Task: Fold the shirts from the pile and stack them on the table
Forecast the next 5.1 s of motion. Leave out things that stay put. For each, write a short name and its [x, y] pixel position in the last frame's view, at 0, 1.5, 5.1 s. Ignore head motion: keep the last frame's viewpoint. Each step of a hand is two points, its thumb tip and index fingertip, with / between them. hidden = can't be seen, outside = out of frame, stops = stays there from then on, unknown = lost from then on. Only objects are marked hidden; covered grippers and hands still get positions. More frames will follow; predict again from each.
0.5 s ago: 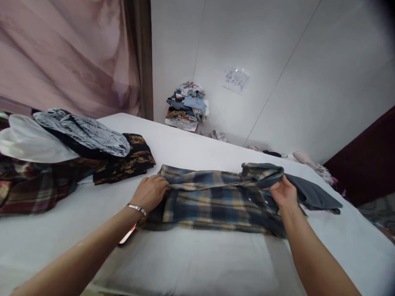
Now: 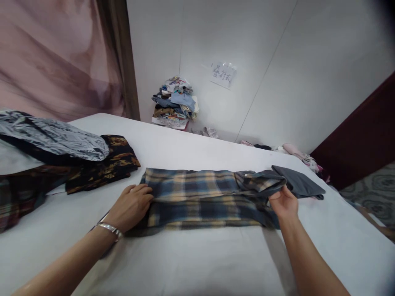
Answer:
left hand: [150, 201]/[153, 204] [199, 191]/[200, 191] [188, 164]/[183, 167]
right hand: [281, 184]/[279, 181] [254, 178]/[249, 176] [260, 173]/[259, 171]

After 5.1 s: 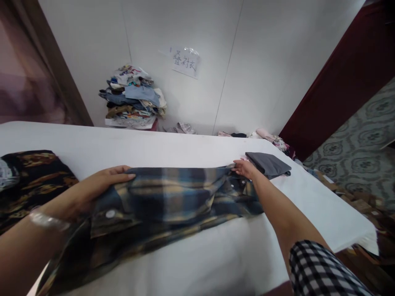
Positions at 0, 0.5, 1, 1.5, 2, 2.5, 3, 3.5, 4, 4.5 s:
blue and yellow plaid shirt: [176, 207] [177, 208] [179, 205] [190, 203] [204, 199] [209, 199] [221, 197] [191, 201] [186, 205] [188, 211]
left hand: [138, 176]/[136, 179] [128, 187]/[122, 182] [128, 184]/[120, 178] [111, 193]/[99, 185] unknown
right hand: [235, 164]/[233, 163] [227, 167]/[227, 165] [229, 167]/[230, 167] [211, 185]/[210, 179] [193, 209]/[191, 196] [195, 208]/[191, 198] [205, 197]/[197, 193] [194, 217]/[187, 206] [247, 183]/[248, 177] [192, 204]/[190, 187]

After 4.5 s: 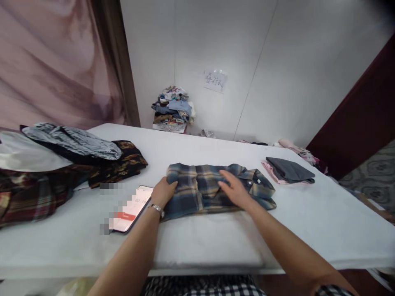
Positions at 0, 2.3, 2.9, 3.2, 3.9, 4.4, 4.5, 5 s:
blue and yellow plaid shirt: [217, 189] [221, 188] [236, 189] [235, 187] [232, 189] [233, 187] [233, 184] [225, 167]
left hand: [176, 181]/[170, 182] [182, 175]/[179, 176] [209, 178]/[204, 174] [216, 188]/[212, 180] [223, 169]/[221, 162] [229, 169]/[227, 161] [229, 163]/[227, 155] [202, 174]/[201, 153]
right hand: [222, 182]/[220, 171] [195, 191]/[194, 182] [232, 189]/[230, 178] [236, 190]/[235, 179] [254, 209]/[250, 211] [241, 194]/[240, 198] [242, 190]/[241, 192] [254, 188]/[252, 184]

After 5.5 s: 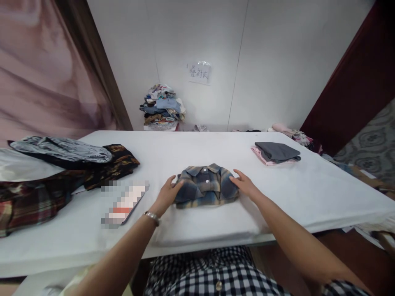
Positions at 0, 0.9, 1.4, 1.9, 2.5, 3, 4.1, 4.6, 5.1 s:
blue and yellow plaid shirt: [207, 186] [206, 187] [208, 188] [207, 189] [206, 188] [205, 189] [255, 145] [272, 147] [276, 148]
left hand: [184, 181]/[177, 175] [187, 175]/[184, 175] [185, 182]/[183, 176] [186, 184]/[181, 174] [207, 193]/[203, 179] [184, 183]/[177, 179] unknown
right hand: [230, 177]/[231, 171] [225, 174]/[226, 166] [228, 176]/[226, 170] [224, 177]/[222, 170] [206, 185]/[205, 175] [240, 186]/[238, 191] [268, 146]/[268, 145] [283, 150]/[285, 151] [259, 164]/[262, 162]

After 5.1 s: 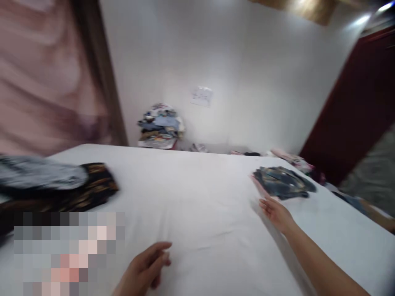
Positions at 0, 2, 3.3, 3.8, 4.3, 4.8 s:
red and brown plaid shirt: hidden outside [172, 214] [180, 219] [181, 195] [171, 205]
right hand: [264, 200]/[267, 198] [193, 233]/[189, 231] [240, 191]/[235, 188] [254, 187]/[250, 183] [261, 185]/[255, 182] [240, 189]/[242, 187]

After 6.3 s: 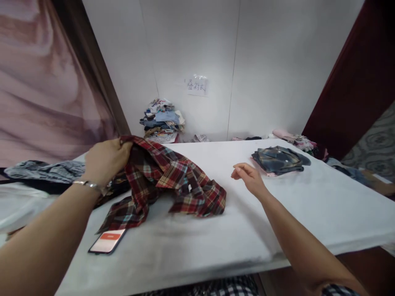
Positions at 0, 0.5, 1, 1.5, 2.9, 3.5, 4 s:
red and brown plaid shirt: [167, 179] [165, 173] [206, 160] [205, 177] [207, 187] [202, 181] [195, 183]
left hand: [132, 143]/[129, 151] [133, 130]/[145, 134] [226, 103]/[224, 90] [193, 182]/[194, 179] [189, 170]/[187, 170] [193, 183]/[191, 178] [185, 209]/[181, 214]
right hand: [236, 170]/[233, 172] [213, 198]/[214, 205] [226, 188]/[222, 192] [235, 198]/[239, 187] [240, 203]/[236, 199] [237, 208]/[233, 197] [242, 201]/[241, 205]

